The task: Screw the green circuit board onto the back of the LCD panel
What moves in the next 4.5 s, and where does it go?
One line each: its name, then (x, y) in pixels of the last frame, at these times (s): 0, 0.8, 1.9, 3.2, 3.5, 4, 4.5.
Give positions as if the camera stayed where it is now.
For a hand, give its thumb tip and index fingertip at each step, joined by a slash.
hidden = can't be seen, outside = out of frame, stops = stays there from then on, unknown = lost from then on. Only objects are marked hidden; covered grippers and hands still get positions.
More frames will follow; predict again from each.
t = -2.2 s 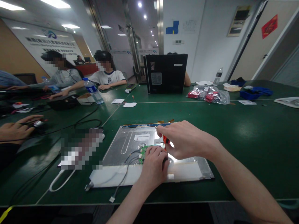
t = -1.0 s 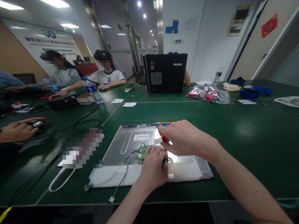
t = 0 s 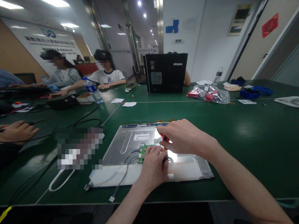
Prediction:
orange and black screwdriver: (165, 139) (167, 136) (191, 152) (209, 140) (217, 138) (233, 152) (234, 153)
LCD panel with green circuit board: (150, 154) (150, 154) (153, 153) (196, 144) (201, 143) (204, 142) (203, 142)
left hand: (165, 161)/(167, 161) (165, 162)/(169, 160) (117, 158)/(113, 152) (168, 155)/(157, 143) (174, 153)/(162, 142) (177, 152)/(165, 141) (177, 152)/(165, 141)
right hand: (163, 141)/(164, 138) (164, 139)/(165, 134) (188, 148)/(190, 151) (208, 138)/(207, 140) (214, 136)/(211, 134) (225, 150)/(223, 153) (224, 151)/(219, 148)

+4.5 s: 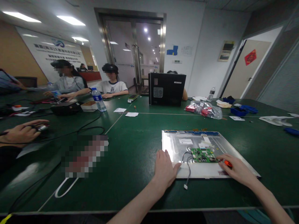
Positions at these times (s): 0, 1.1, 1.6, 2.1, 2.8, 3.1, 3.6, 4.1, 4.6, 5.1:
orange and black screwdriver: (228, 164) (221, 148) (215, 149) (233, 158) (223, 154) (208, 160) (228, 153) (230, 154) (182, 167) (183, 160)
LCD panel with green circuit board: (201, 153) (215, 152) (222, 152) (227, 151) (232, 151) (234, 151) (249, 147) (251, 146) (217, 154) (181, 162)
left hand: (178, 161)/(166, 151) (197, 168)/(184, 151) (208, 170)/(192, 152) (211, 167)/(198, 150) (206, 162)/(203, 154) (204, 164)/(203, 155) (193, 163)/(192, 154) (165, 146)/(165, 142) (163, 141)/(162, 136) (162, 145)/(161, 140)
right hand: (219, 161)/(215, 159) (215, 146)/(214, 148) (212, 149)/(210, 148) (227, 156)/(227, 158) (218, 152)/(216, 150) (206, 159)/(208, 163) (228, 153)/(228, 158) (225, 149)/(229, 157) (174, 164)/(183, 163) (122, 195)/(134, 185)

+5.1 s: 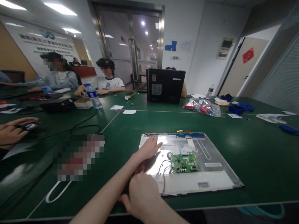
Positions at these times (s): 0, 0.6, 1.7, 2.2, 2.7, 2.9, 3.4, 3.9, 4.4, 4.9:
orange and black screwdriver: (183, 160) (185, 149) (186, 147) (185, 147) stops
LCD panel with green circuit board: (181, 161) (156, 162) (160, 160) stops
left hand: (161, 144)/(160, 139) (142, 144)/(141, 138) (141, 154)/(141, 154) (149, 151)/(149, 152) (148, 154)/(148, 154) (148, 156)/(148, 156) (150, 157)/(150, 157) (150, 154)/(149, 155) stops
right hand: (120, 198)/(133, 186) (176, 140)/(167, 136) (185, 135)/(180, 140) stops

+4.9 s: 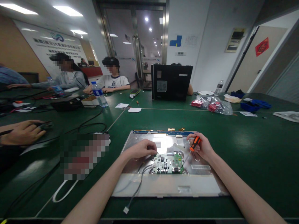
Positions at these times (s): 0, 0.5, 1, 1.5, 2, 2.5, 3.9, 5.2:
orange and black screwdriver: (193, 146) (194, 145) (179, 128) (186, 136) (184, 131) (158, 130) (157, 135) (158, 135)
right hand: (193, 133)/(188, 139) (195, 131)/(191, 137) (183, 121)/(184, 125) (187, 124)/(187, 131) (183, 120)/(185, 128) (151, 136)/(160, 133) (158, 137)/(154, 134) (157, 137)/(153, 130)

